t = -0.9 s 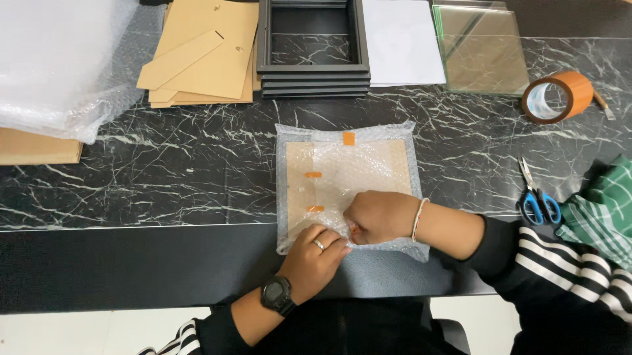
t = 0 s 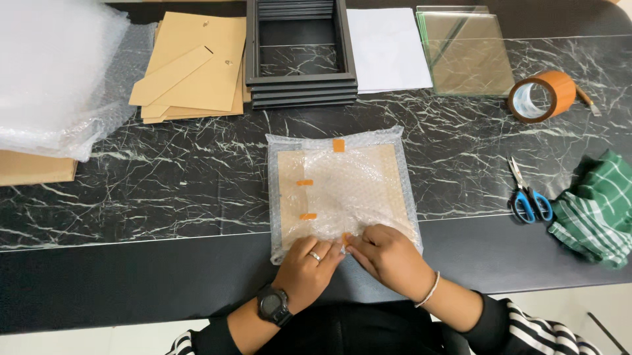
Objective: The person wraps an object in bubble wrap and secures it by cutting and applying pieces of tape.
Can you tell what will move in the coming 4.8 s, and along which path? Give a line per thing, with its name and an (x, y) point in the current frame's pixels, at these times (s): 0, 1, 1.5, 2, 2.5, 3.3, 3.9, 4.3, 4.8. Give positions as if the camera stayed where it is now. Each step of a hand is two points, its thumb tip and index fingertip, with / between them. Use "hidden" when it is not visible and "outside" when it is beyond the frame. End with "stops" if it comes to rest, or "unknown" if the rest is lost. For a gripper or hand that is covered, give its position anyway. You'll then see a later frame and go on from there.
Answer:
bubble-wrapped picture frame: (342, 196) (342, 193) (342, 195) (343, 200) (343, 202) (344, 227) (348, 243) (354, 159) (341, 214)
left hand: (344, 251)/(342, 244) (341, 256)/(345, 225) (341, 259)/(339, 224) (328, 176)/(323, 136) (301, 162)/(295, 143) (280, 165)/(271, 165) (285, 185)/(285, 182) (261, 140)/(270, 114) (272, 261)/(279, 252)
right hand: (350, 250)/(347, 239) (348, 257)/(342, 235) (348, 263)/(338, 229) (333, 179)/(340, 129) (360, 158)/(378, 132) (376, 156)/(387, 161) (400, 170)/(388, 173) (454, 137)/(433, 115) (413, 268)/(401, 259)

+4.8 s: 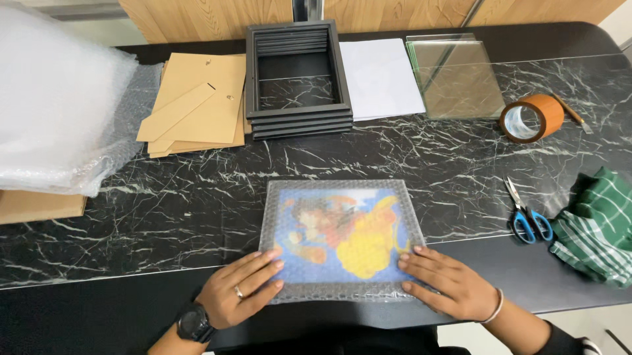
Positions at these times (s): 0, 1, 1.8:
bubble-wrapped picture frame: (342, 238) (340, 216) (342, 214)
left hand: (276, 287)/(283, 278) (293, 286)/(293, 247) (282, 185)/(272, 160)
right hand: (415, 290)/(402, 282) (397, 277)/(390, 232) (382, 175)/(390, 151)

